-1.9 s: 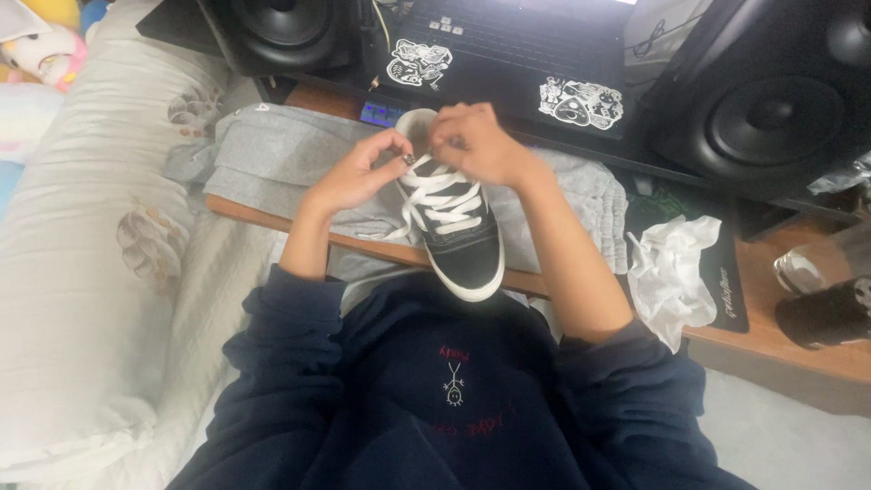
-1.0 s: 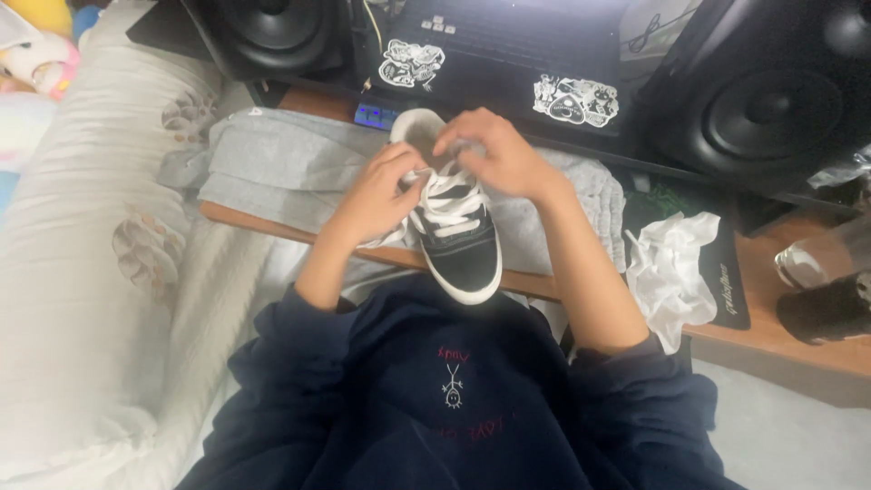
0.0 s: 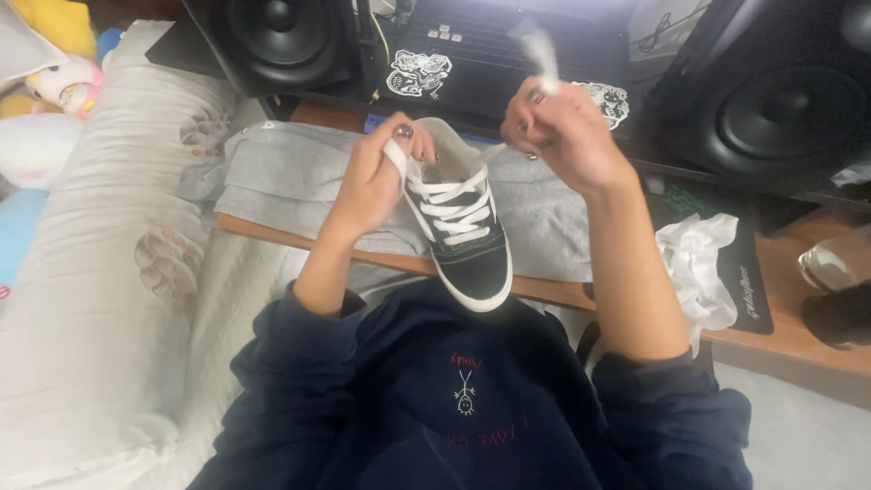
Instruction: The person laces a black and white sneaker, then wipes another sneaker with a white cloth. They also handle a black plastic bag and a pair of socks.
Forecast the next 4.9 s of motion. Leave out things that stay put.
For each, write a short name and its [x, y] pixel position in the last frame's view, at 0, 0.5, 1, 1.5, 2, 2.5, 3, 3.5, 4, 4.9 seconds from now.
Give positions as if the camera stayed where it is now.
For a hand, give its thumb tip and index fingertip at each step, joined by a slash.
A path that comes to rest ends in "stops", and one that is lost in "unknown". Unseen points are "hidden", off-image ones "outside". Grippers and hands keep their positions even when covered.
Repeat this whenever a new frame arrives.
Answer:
left hand: [409, 132]/[415, 159] [511, 174]/[511, 149] [400, 156]/[420, 149] [432, 193]/[436, 188] [448, 210]/[433, 198] [425, 201]/[425, 197] [351, 219]/[347, 201] [445, 192]/[432, 180] [448, 190]/[451, 175] [422, 183]/[434, 168]
right hand: [526, 104]/[534, 133] [466, 192]/[443, 168] [476, 148]/[440, 155] [455, 181]/[413, 164] [480, 176]/[442, 163] [504, 172]/[463, 160] [534, 133]/[511, 170] [469, 190]/[457, 149] [462, 177]/[454, 173] [488, 159]/[468, 159]

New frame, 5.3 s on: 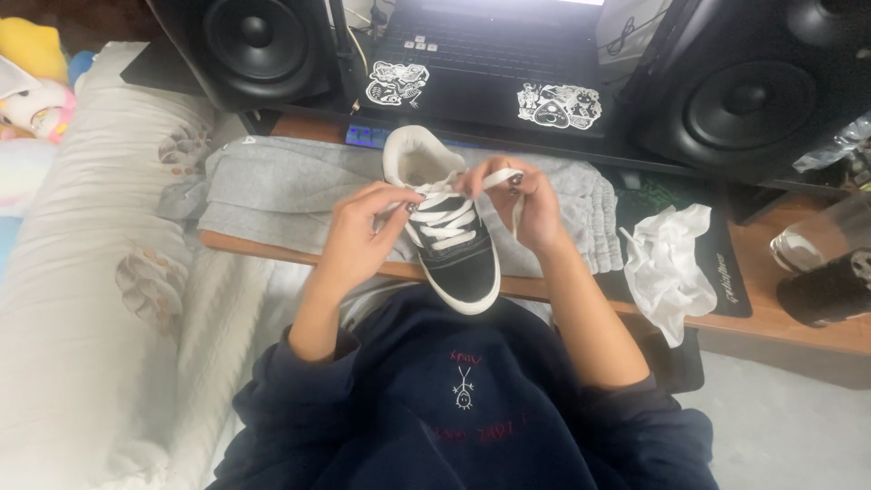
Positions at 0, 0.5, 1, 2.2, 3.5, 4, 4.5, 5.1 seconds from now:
left hand: [407, 206]/[423, 200] [412, 213]/[433, 195] [428, 208]/[415, 200] [427, 184]/[433, 177] [434, 184]/[433, 188] [433, 184]/[427, 184] [439, 187]/[433, 192] [429, 190]/[425, 200]
right hand: [507, 186]/[504, 196] [464, 208]/[472, 179] [445, 216]/[459, 205] [462, 167]/[447, 179] [442, 187]/[436, 173] [439, 187]/[427, 175] [455, 167]/[438, 173] [441, 176]/[432, 180]

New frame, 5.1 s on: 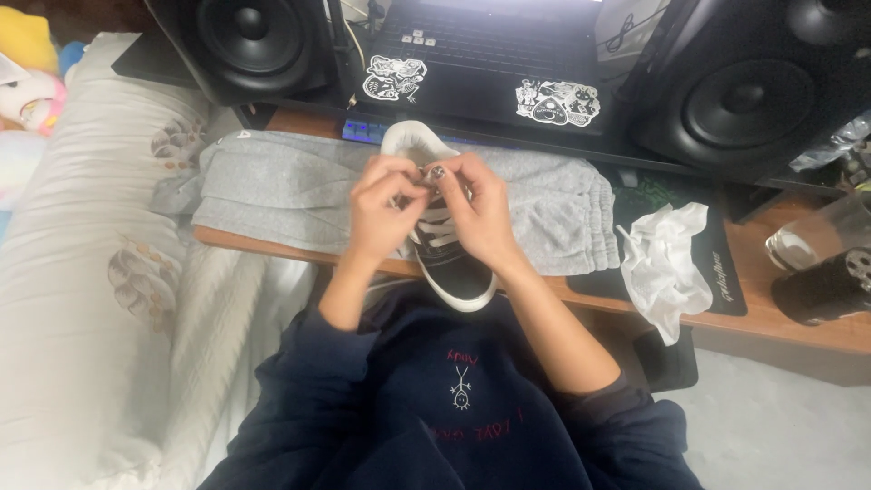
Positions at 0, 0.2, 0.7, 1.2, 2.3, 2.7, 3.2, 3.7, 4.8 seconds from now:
left hand: [427, 184]/[422, 193] [424, 183]/[405, 181] [442, 199]/[436, 168] [432, 188]/[430, 180] [437, 189]/[425, 176] [425, 165]/[432, 157] [434, 172]/[435, 170] [427, 180]/[430, 180] [404, 164]/[409, 159]
right hand: [440, 169]/[430, 173] [433, 174]/[425, 177] [423, 189]/[418, 190] [424, 185]/[419, 186] [432, 188]/[429, 179] [439, 185]/[437, 183] [435, 182]/[440, 195] [432, 187]/[438, 199] [443, 181]/[451, 194]

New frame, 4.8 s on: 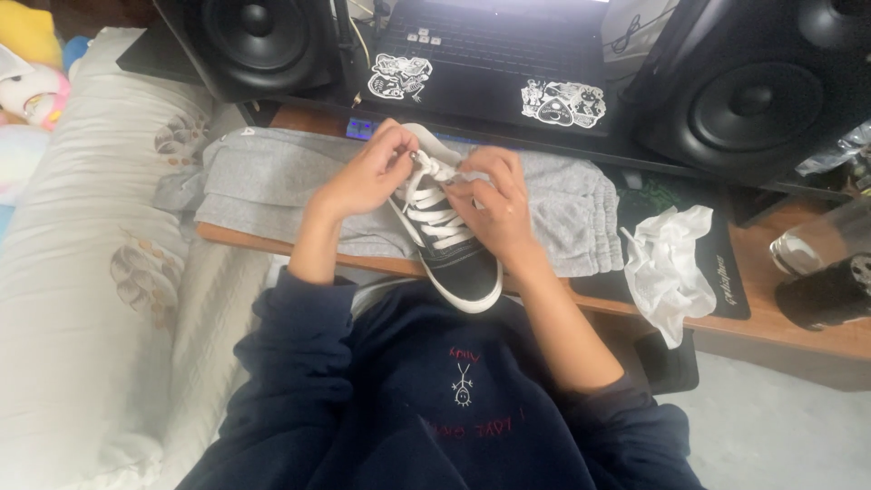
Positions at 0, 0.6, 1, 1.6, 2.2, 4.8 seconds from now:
left hand: [409, 161]/[414, 156] [424, 160]/[434, 158] [414, 154]/[421, 153] [405, 157]/[410, 155] [406, 182]/[406, 179] unknown
right hand: [448, 179]/[456, 191] [457, 176]/[453, 176] [461, 175]/[461, 165] [462, 190]/[455, 197] [465, 194]/[459, 198] unknown

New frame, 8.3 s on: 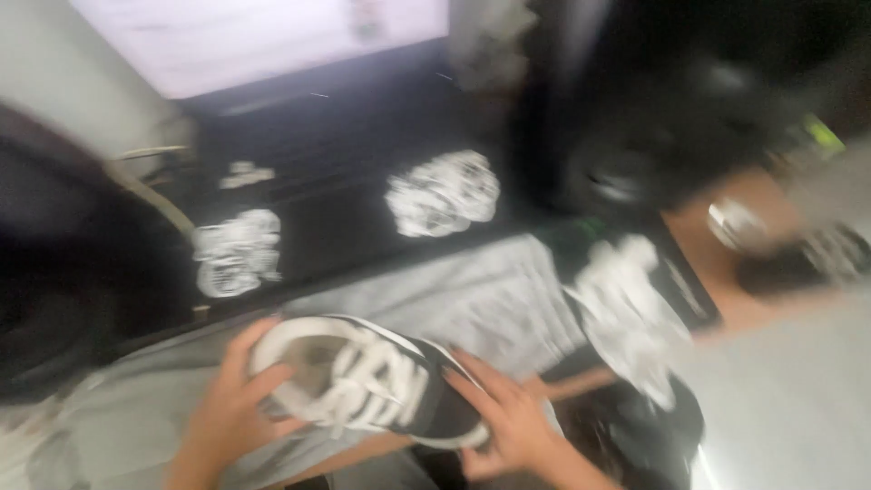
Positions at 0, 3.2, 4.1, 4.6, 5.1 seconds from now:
black and white sneaker: [370, 384] hidden outside outside outside
black plastic bag: [631, 433] [707, 434] outside outside outside
right hand: [457, 447]/[449, 375] [717, 485]/outside outside outside outside

